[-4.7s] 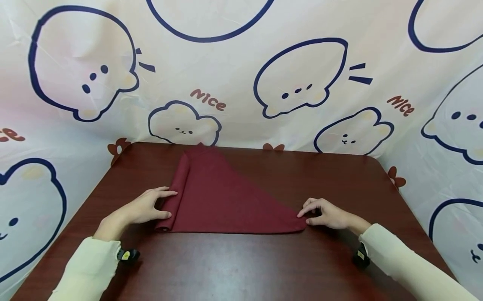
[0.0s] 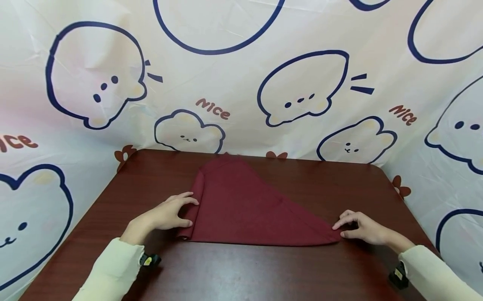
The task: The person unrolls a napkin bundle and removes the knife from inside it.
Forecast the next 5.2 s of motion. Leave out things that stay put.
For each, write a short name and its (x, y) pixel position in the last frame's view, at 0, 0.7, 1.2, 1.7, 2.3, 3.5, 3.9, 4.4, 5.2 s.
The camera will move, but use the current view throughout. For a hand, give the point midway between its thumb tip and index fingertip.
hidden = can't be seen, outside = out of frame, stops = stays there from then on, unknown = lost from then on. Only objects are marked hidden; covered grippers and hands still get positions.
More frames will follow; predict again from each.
left hand: (191, 215) (187, 214) (196, 218) (195, 217) (194, 217) (184, 217) (176, 215) (180, 214) (183, 217)

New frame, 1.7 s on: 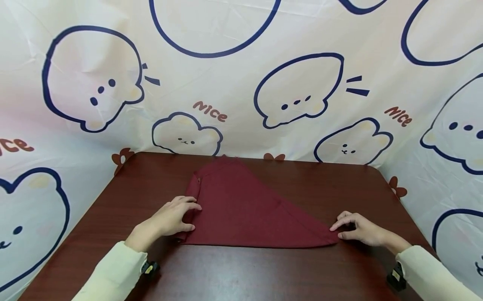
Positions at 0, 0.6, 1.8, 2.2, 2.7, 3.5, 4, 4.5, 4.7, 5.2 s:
copper-colored table knife: hidden hidden hidden (188, 184) (188, 184) (185, 184) (183, 184) (176, 187) stops
left hand: (193, 219) (191, 219) (181, 219) (174, 217) (177, 216) (181, 219) (174, 218) (166, 217) stops

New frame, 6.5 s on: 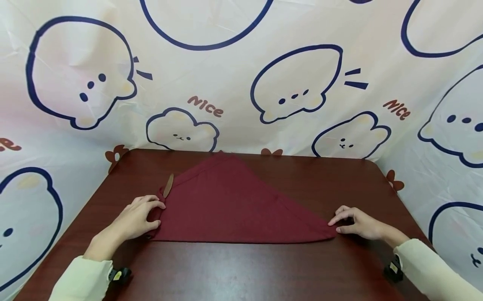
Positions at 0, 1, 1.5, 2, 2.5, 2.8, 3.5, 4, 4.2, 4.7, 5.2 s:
copper-colored table knife: (167, 190) (158, 192) (155, 193) (151, 194) (148, 197) (148, 198) (147, 198) (146, 197) (144, 199) (137, 199) (132, 201)
left hand: (158, 216) (150, 213) (143, 212) (140, 211) (134, 213) (136, 211) (141, 216) (136, 215) (134, 215) (129, 213) (120, 212)

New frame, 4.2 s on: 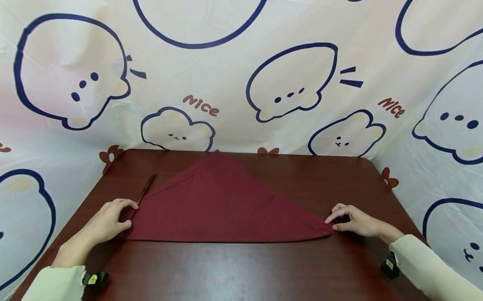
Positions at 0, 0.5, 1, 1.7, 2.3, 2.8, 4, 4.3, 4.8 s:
copper-colored table knife: (140, 200) (133, 200) (127, 202) (126, 203) (125, 202) (124, 202) (121, 202) (118, 202) (111, 202)
left hand: (129, 216) (124, 214) (115, 214) (115, 218) (115, 221) (109, 219) (109, 219) (106, 218) (97, 218)

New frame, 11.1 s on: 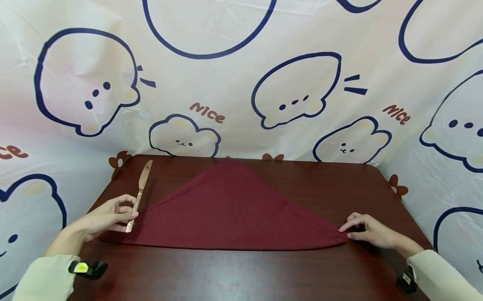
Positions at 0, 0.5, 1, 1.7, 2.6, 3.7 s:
copper-colored table knife: (139, 196) (151, 192) (170, 188) (201, 189) (230, 184) (280, 185)
left hand: (134, 210) (147, 207) (167, 201) (198, 201) (228, 196) (279, 196)

